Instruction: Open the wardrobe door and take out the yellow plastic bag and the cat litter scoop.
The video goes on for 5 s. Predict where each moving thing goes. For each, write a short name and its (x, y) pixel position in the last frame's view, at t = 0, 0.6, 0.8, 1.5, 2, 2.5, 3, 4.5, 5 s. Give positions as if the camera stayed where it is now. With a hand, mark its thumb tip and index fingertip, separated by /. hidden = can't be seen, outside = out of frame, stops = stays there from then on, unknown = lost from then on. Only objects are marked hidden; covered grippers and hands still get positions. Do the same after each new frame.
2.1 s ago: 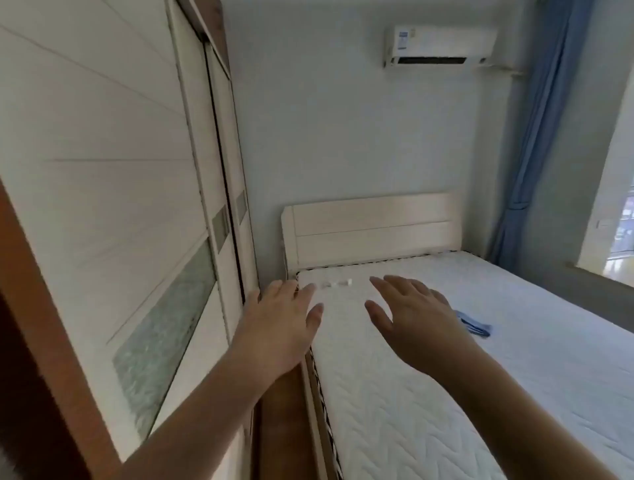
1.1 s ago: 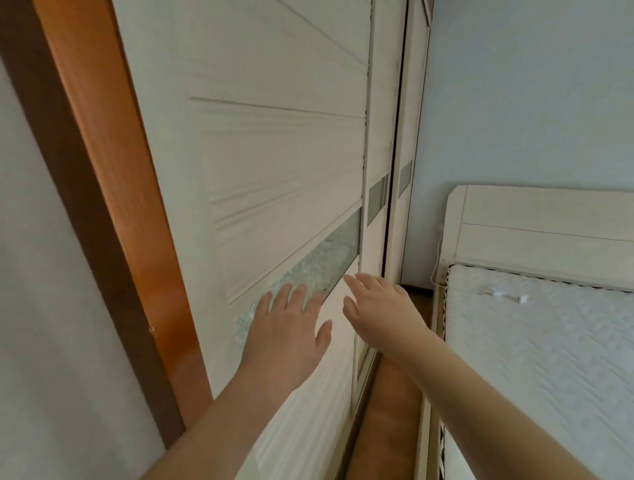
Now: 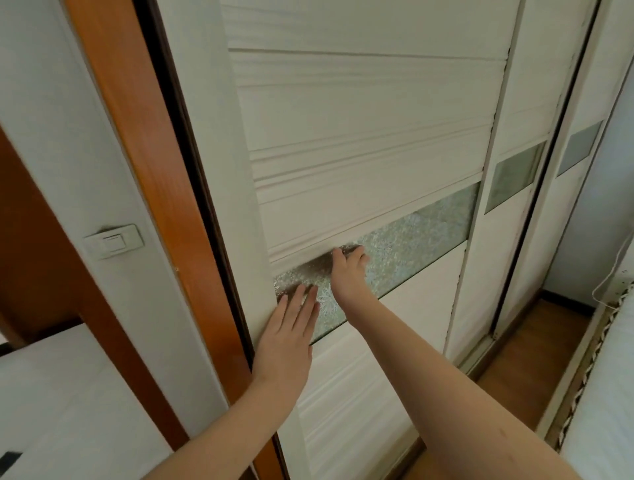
cream sliding wardrobe door: (371, 158) (402, 150) (404, 152) (382, 133) (388, 127) (416, 119) (456, 105) (511, 100) (489, 115)
left hand: (320, 336)/(319, 291) (338, 331)/(340, 282) (313, 326)/(305, 270) (307, 336)/(292, 273) (337, 302)/(326, 247) (369, 276)/(359, 225) (432, 252)/(420, 209) (468, 210)/(476, 178) (373, 229)/(366, 211)
right hand: (336, 248)/(360, 246) (377, 229)/(389, 219) (344, 216)/(360, 179) (253, 160)/(284, 88) (296, 152)/(327, 95) (346, 141)/(376, 100) (405, 130)/(430, 96) (480, 113)/(501, 90) (410, 142)/(429, 113)

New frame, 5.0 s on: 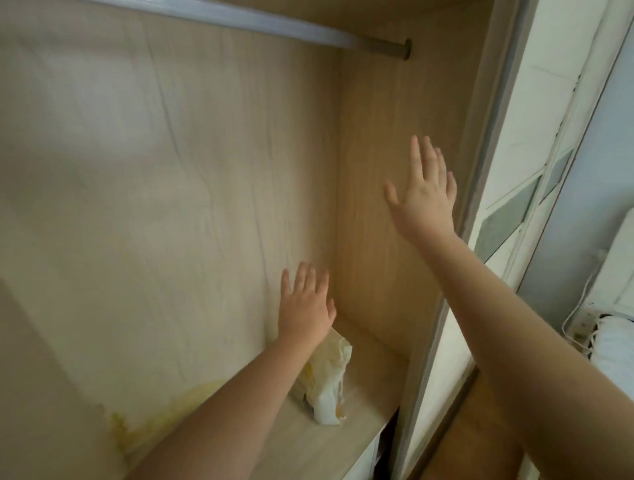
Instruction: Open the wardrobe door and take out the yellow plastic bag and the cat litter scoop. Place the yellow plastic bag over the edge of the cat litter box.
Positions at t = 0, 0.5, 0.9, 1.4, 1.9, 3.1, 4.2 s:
yellow plastic bag: hidden (180, 457) (180, 457) (180, 457) (180, 457) (232, 448) outside
light blue litter scoop: hidden hidden outside outside outside (276, 439) (362, 421)
left hand: (333, 295)/(324, 265) (289, 345)/(274, 313) (265, 355)/(250, 327) (209, 462)/(194, 437) outside outside outside
right hand: (388, 178)/(417, 137) (313, 295)/(321, 258) (297, 327)/(299, 299) (255, 398)/(248, 374) outside/(239, 457) (286, 446)/(290, 437) (351, 472)/(348, 469)

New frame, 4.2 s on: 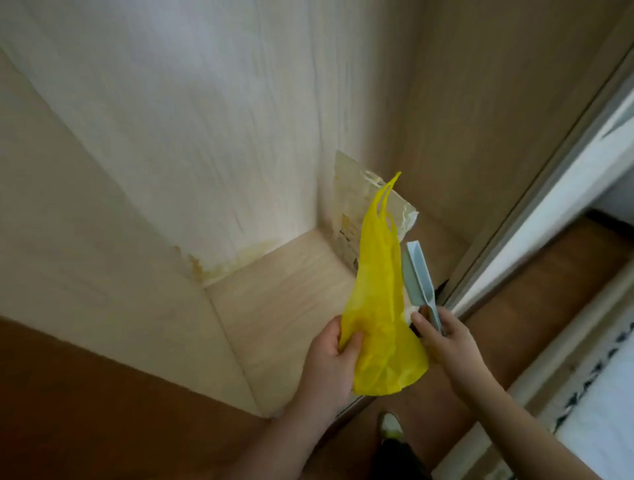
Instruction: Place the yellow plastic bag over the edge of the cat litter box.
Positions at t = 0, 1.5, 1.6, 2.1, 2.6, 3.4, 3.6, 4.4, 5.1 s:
yellow plastic bag: (382, 322) outside outside hidden hidden hidden hidden hidden hidden
light blue litter scoop: (420, 280) (587, 419) outside outside hidden hidden hidden hidden hidden
left hand: (362, 329)/(371, 320) (410, 420)/(403, 412) (415, 467)/(408, 459) outside unknown
right hand: (413, 315)/(409, 314) outside outside unknown

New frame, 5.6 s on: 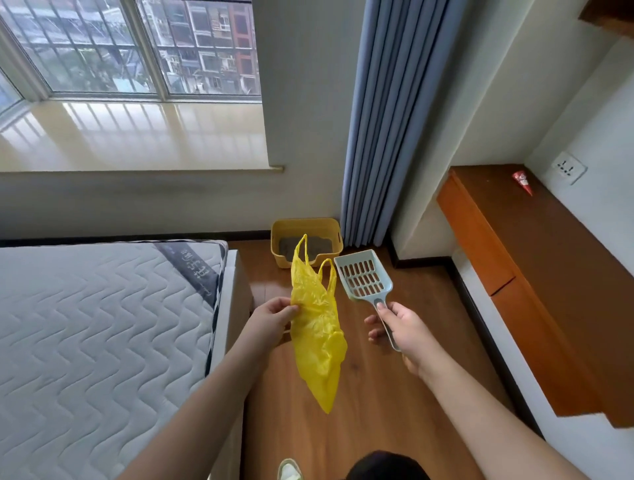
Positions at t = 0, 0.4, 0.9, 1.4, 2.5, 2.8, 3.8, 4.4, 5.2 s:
yellow plastic bag: (318, 332) (324, 274) (321, 228) (297, 194) (317, 190) (312, 216) (309, 273) (301, 281) (299, 286)
light blue litter scoop: (367, 283) (373, 236) (357, 203) (318, 178) (316, 182) (314, 202) (321, 253) (314, 266) (320, 284)
left hand: (299, 305)/(304, 307) (310, 255)/(313, 256) (308, 217)/(308, 222) (292, 186)/(287, 188) (299, 179)/(301, 178) (301, 215)/(303, 205) (288, 281)/(286, 279) (291, 279)/(292, 278) (296, 273)/(291, 276)
right hand: (378, 304)/(368, 307) (383, 253)/(375, 257) (365, 216)/(359, 220) (320, 189)/(316, 195) (320, 193)/(325, 194) (317, 213)/(320, 214) (322, 265)/(325, 266) (308, 269)/(301, 269) (323, 276)/(322, 275)

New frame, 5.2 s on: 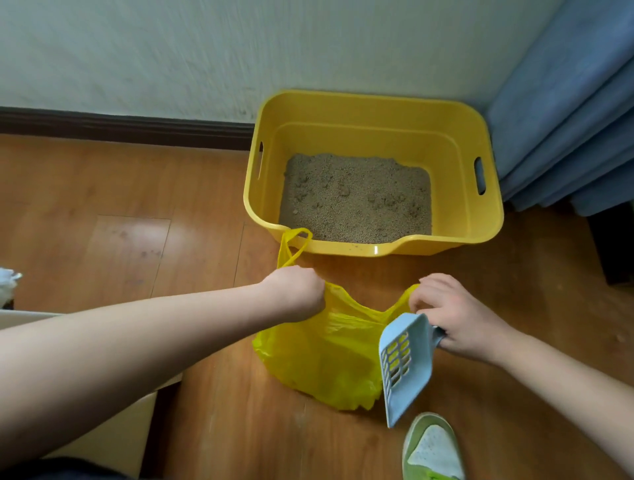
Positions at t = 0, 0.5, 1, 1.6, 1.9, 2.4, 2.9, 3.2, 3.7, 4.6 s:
yellow plastic bag: (327, 346) (340, 302) (333, 434) (340, 402) (337, 401) (338, 317) (325, 300) (327, 302) (321, 296) (336, 294)
light blue litter scoop: (408, 361) (345, 377) (340, 387) (382, 322) (350, 365) (356, 354) (359, 324) (362, 297) (371, 297) (358, 323)
left hand: (324, 289)/(305, 292) (331, 306)/(340, 261) (327, 333)/(301, 311) (331, 349)/(319, 356) (309, 349)/(307, 326) (290, 309)/(322, 263) (293, 296)/(314, 274) (270, 296)/(304, 270) (297, 293)/(297, 253) (295, 326)/(320, 289)
right hand: (421, 325)/(422, 327) (375, 340)/(347, 321) (375, 360)/(364, 361) (384, 328)/(385, 334) (382, 362)/(396, 364) (388, 354)/(360, 350) (394, 331)/(360, 305) (391, 303)/(368, 287) (404, 295)/(383, 280) (391, 310)/(370, 301)

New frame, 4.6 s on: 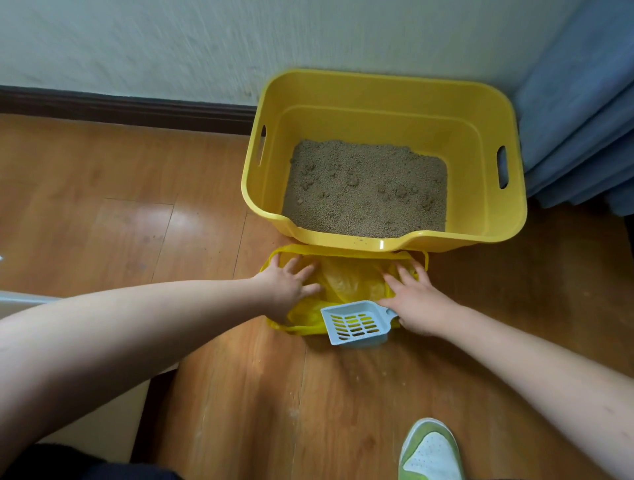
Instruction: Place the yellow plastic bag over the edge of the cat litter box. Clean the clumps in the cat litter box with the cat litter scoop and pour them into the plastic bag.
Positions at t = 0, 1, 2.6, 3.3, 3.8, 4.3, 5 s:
light blue litter scoop: (361, 321) (372, 287) (424, 200) (429, 172) (431, 166) (431, 153) (350, 269)
left hand: (294, 320)/(322, 282) (322, 278)/(309, 277) (303, 200)/(309, 176) stops
right hand: (396, 308)/(374, 298) (403, 296)/(385, 278) (430, 222)/(432, 227) (421, 194)/(420, 198) (428, 199)/(425, 202) (439, 189)/(436, 189) (378, 301)/(385, 300)

